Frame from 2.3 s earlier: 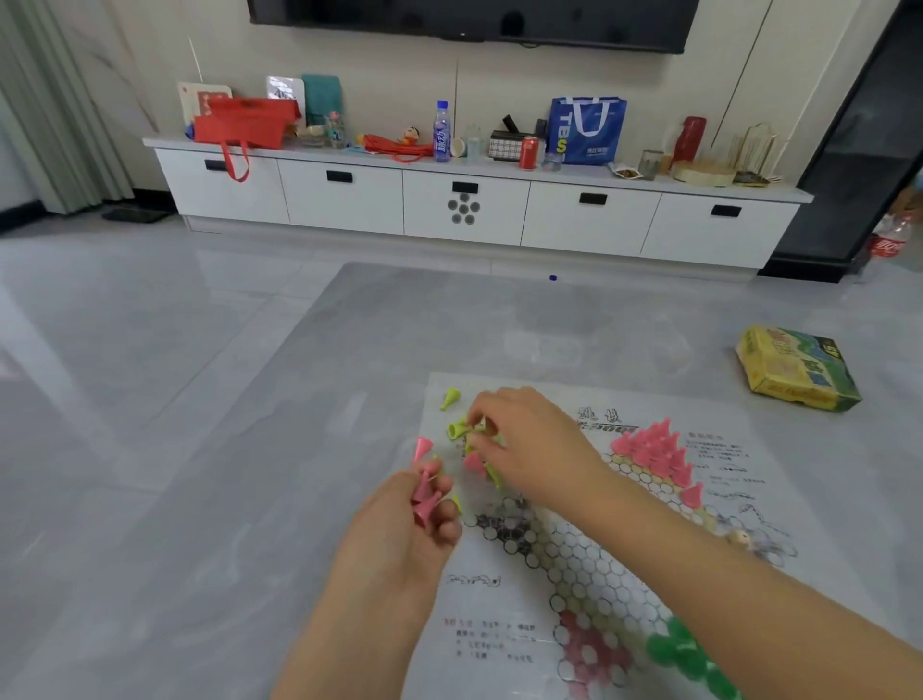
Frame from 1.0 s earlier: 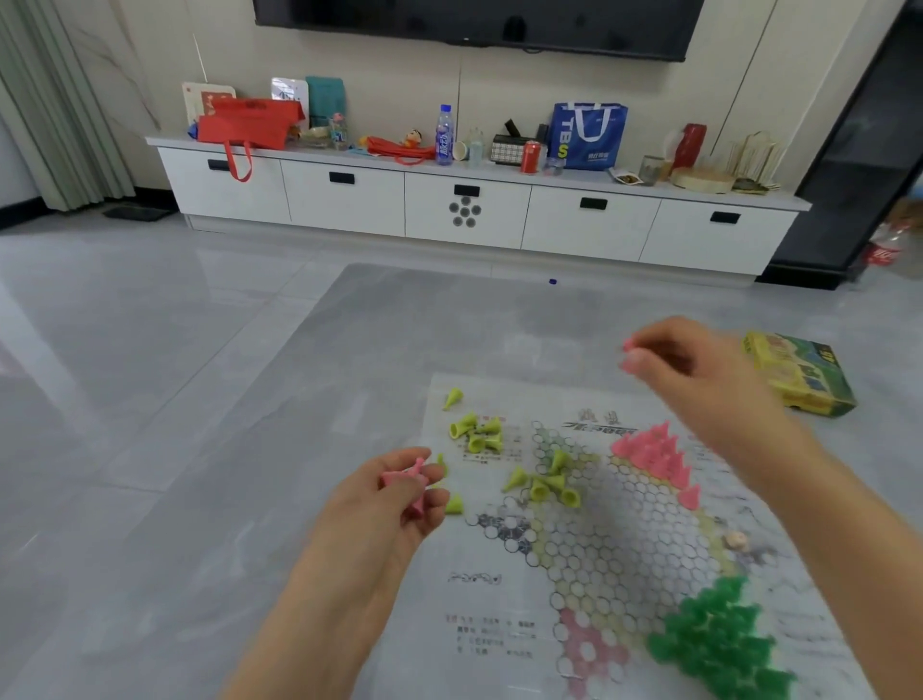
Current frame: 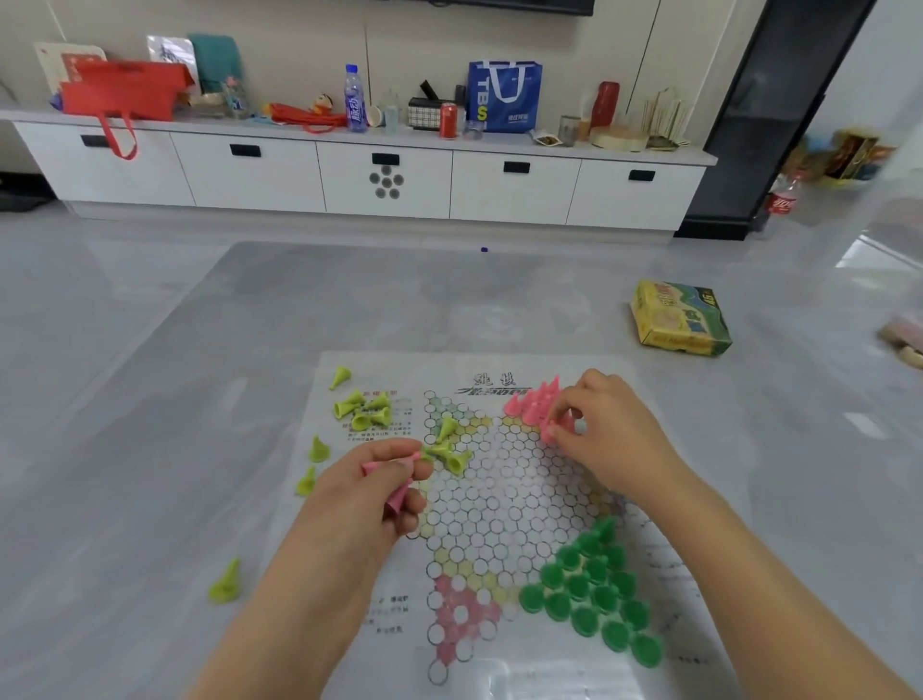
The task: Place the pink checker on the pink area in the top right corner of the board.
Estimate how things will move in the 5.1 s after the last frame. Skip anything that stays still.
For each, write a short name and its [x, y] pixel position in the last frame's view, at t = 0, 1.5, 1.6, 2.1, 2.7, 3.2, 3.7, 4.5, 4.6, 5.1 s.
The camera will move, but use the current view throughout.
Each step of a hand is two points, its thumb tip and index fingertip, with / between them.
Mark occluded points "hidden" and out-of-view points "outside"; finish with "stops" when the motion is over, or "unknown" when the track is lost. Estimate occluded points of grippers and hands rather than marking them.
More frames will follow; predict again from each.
pink cone checker: [392, 468] [435, 467] [439, 467] [458, 439] [536, 430] [535, 432] hidden hidden hidden hidden
pink cone checker: [397, 498] [418, 502] [416, 499] [405, 486] [392, 471] [390, 473] [436, 472] [451, 427] [508, 385] [517, 420]
pink cone checker: hidden hidden hidden hidden hidden hidden [388, 473] [390, 479] [390, 483] [423, 470]
left hand: [407, 466]/[425, 447] [430, 456]/[448, 455] [432, 462]/[448, 456] [436, 462]/[442, 443] [421, 458]/[440, 450] [426, 476]/[434, 445] [421, 432]/[449, 453] [427, 449]/[438, 457] [437, 461]/[430, 446] [426, 463]/[436, 449]
right hand: [542, 424]/[543, 419] [438, 450]/[433, 444] [436, 448]/[425, 457] [468, 419]/[457, 426] [534, 415]/[526, 426] [535, 420]/[523, 422] [435, 449]/[412, 441] [455, 413]/[447, 425] [513, 368]/[506, 386] [516, 404]/[509, 419]

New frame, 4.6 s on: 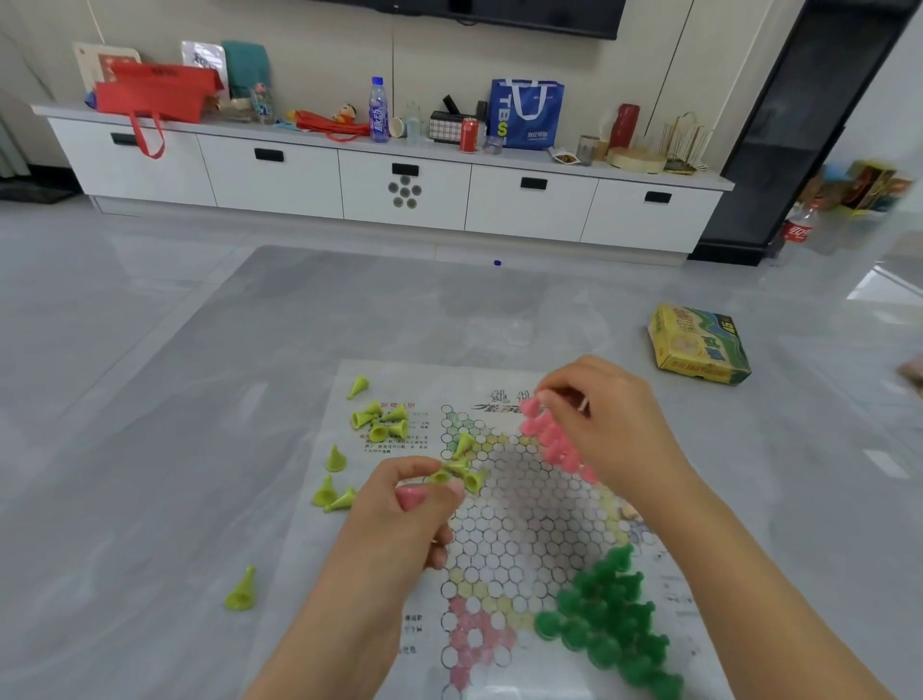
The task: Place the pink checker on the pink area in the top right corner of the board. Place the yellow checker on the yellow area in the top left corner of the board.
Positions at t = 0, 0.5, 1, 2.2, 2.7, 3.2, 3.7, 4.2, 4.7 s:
pink cone checker: [531, 407] [534, 440] [533, 444] hidden hidden hidden hidden hidden hidden
pink cone checker: [410, 499] [443, 488] [445, 482] [537, 422] [514, 428] [514, 437] hidden hidden hidden
yellow-green cone checker: hidden hidden hidden hidden hidden hidden hidden [467, 462] [523, 463]
left hand: [457, 480]/[450, 464] [445, 482]/[456, 468] [453, 469]/[454, 470] [347, 486]/[353, 478] [355, 481]/[362, 480] [359, 479]/[365, 477] [417, 486]/[424, 486] [426, 481]/[431, 504] [404, 475]/[414, 486]
right hand: [536, 389]/[529, 408] [534, 425]/[526, 439] [532, 426]/[522, 441] [546, 408]/[540, 415] [508, 415]/[505, 424] [514, 424]/[513, 432] [434, 474]/[401, 441] [459, 470]/[443, 449] [509, 459]/[507, 455]

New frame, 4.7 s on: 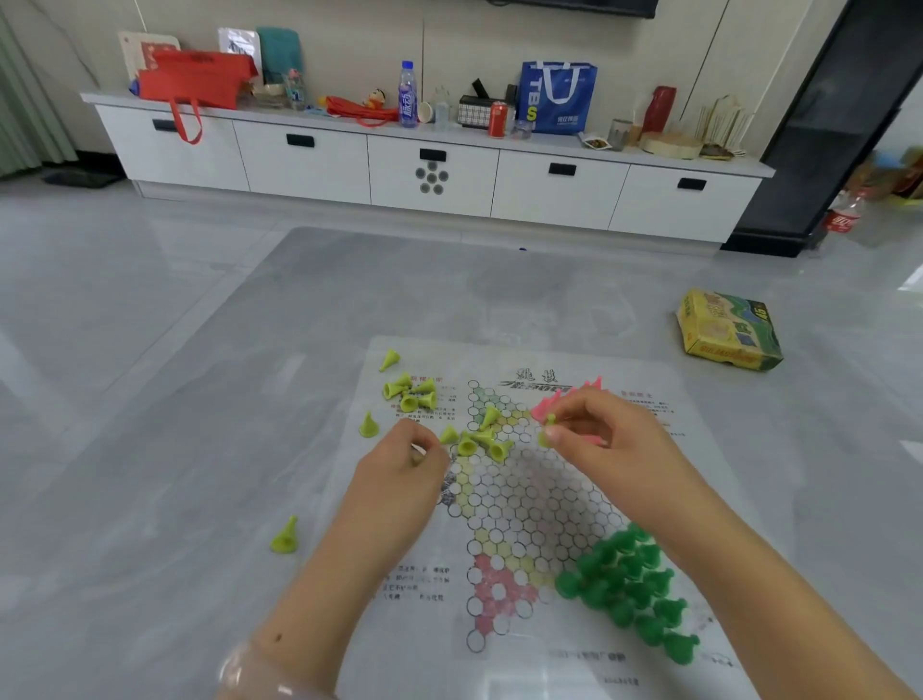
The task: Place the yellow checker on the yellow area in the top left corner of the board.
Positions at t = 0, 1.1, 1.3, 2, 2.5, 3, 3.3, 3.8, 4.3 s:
yellow-green cone checker: [548, 433] [298, 477] [303, 479] [380, 472] [375, 476] [339, 489] stops
yellow-green cone checker: hidden hidden hidden [325, 418] [318, 417] [384, 446] [430, 414] [416, 458] [417, 461]
yellow-green cone checker: hidden hidden hidden [274, 446] [272, 448] [308, 458] [331, 464] hidden hidden
left hand: [434, 440]/[444, 451] [303, 465]/[299, 455] [301, 467]/[302, 467] [321, 432]/[327, 436] [312, 421]/[317, 433] [381, 443]/[385, 457] [371, 421]/[370, 445] [339, 403]/[337, 442] [330, 414]/[330, 459]
right hand: [536, 428]/[534, 423] [311, 450]/[308, 455] [324, 445]/[320, 450] [402, 451]/[393, 450] [394, 462]/[389, 454] [391, 437]/[372, 435] [429, 416]/[420, 410] [418, 449]/[412, 450] [424, 440]/[411, 425]

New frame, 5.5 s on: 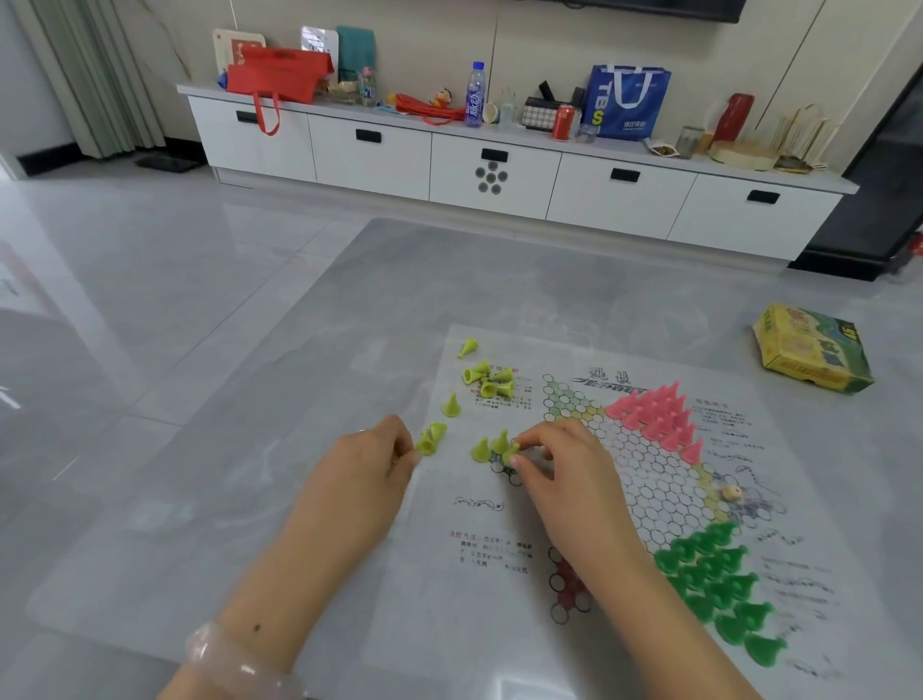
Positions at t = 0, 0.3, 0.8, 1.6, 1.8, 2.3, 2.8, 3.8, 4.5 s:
yellow-green cone checker: [328, 476] [328, 476] [328, 476] [328, 476] [341, 482] [476, 442] [524, 428] [519, 439] hidden
left hand: [410, 439]/[407, 446] [408, 428]/[406, 437] [422, 432]/[424, 448] [358, 469]/[337, 448] [350, 470]/[339, 473] [435, 425]/[446, 443] [480, 424]/[501, 433] [434, 437]/[443, 420] [498, 434]/[488, 424]
right hand: [511, 449]/[509, 443] [495, 456]/[496, 454] [493, 457]/[495, 449] [459, 465]/[453, 434] [473, 460]/[465, 437] [468, 451]/[456, 430] [518, 428]/[511, 417] [520, 429]/[519, 430] [498, 431]/[479, 424]

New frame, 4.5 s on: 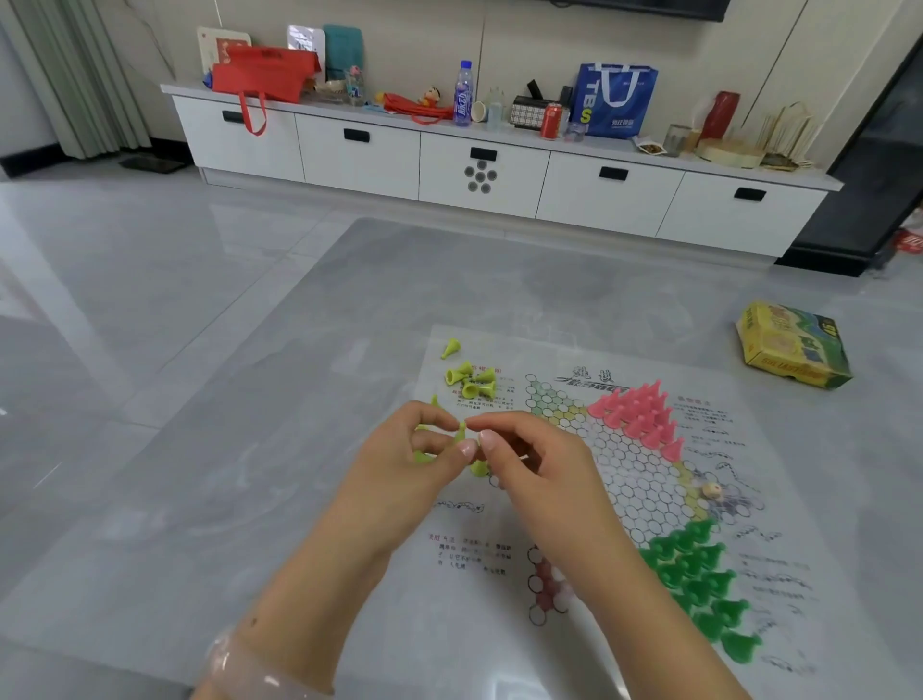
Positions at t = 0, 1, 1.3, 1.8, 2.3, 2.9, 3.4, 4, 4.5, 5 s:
yellow-green cone checker: [461, 433] [509, 457] [499, 458] stops
yellow-green cone checker: hidden hidden [425, 439] [439, 435] [478, 444] [546, 430] [569, 443] [532, 445] [532, 450] [550, 450]
yellow-green cone checker: hidden hidden hidden hidden hidden [430, 420] [432, 422] [384, 400] [385, 404] [386, 408]
left hand: [475, 435]/[465, 425] [440, 428]/[449, 427] [421, 446]/[442, 427] [430, 415]/[440, 424] [463, 416]/[468, 447] [388, 420]/[399, 406] [438, 410]/[433, 398] [384, 381]/[388, 388] [426, 407]/[423, 369] [422, 390]/[434, 395]
right hand: [474, 432]/[454, 425] [513, 447]/[507, 446] [500, 446]/[499, 446] [502, 446]/[497, 445] [473, 445]/[468, 438] [545, 429]/[538, 424] [563, 442]/[560, 444] [526, 442]/[523, 445] [527, 450]/[523, 452] [545, 447]/[542, 448]

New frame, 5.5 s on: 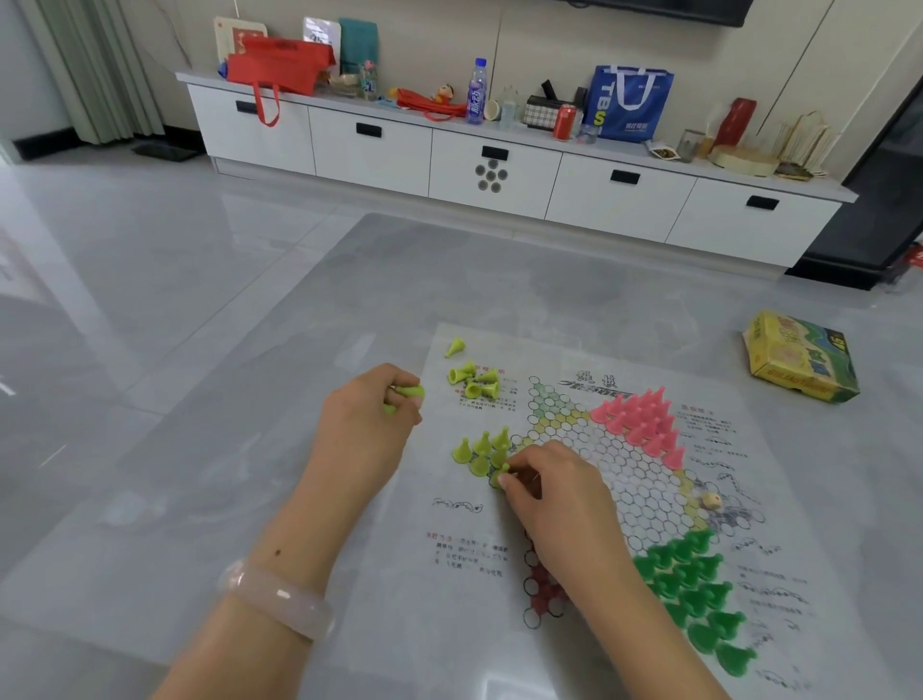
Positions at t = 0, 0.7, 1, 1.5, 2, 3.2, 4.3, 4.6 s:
yellow-green cone checker: [410, 394] [446, 407] [488, 431] [542, 429] [518, 435] hidden [519, 435] [519, 435]
yellow-green cone checker: [389, 408] [418, 420] [441, 432] [419, 429] [401, 426] [497, 416] [519, 454] [517, 455]
left hand: [403, 388]/[418, 379] [458, 399]/[447, 403] [484, 422]/[492, 425] [416, 396]/[423, 394] [401, 418]/[412, 399] [498, 391]/[486, 419] [436, 400]/[442, 379] [428, 407]/[445, 370]
right hand: [498, 463]/[499, 460] [495, 468]/[498, 458] [506, 437]/[497, 413] [542, 425]/[538, 414] [522, 430]/[521, 426] [491, 421]/[479, 422] [521, 445]/[522, 441] [518, 445]/[520, 439]

